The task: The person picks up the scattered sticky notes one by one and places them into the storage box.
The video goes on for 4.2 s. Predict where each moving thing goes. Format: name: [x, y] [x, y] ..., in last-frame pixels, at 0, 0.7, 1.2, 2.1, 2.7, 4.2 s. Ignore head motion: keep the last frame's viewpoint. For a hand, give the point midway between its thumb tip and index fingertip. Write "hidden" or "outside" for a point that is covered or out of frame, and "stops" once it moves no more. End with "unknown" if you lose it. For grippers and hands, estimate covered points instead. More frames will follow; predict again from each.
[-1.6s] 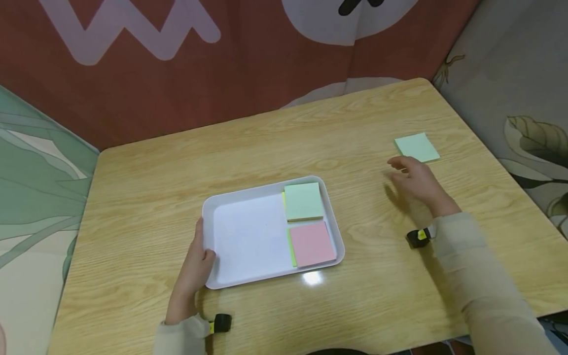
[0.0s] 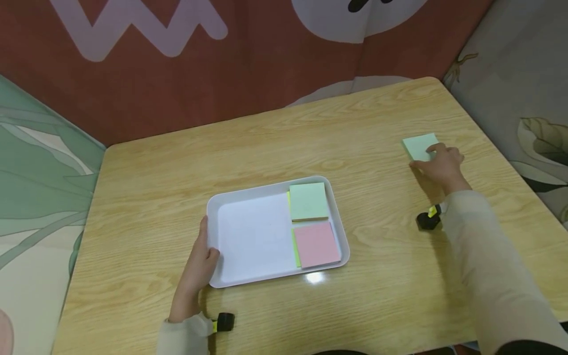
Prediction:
light green sticky note pad: [423, 149] [423, 150] [422, 152] [413, 152] [402, 153] [369, 162]
right hand: [423, 155] [425, 157] [425, 158] [416, 157] [405, 159] [376, 174]

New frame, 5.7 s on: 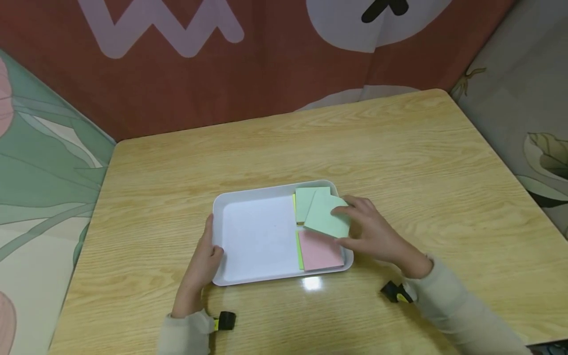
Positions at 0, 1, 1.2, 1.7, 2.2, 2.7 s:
light green sticky note pad: [328, 215] [317, 233] [317, 234] [318, 240] stops
right hand: [338, 229] [325, 247] [325, 249] stops

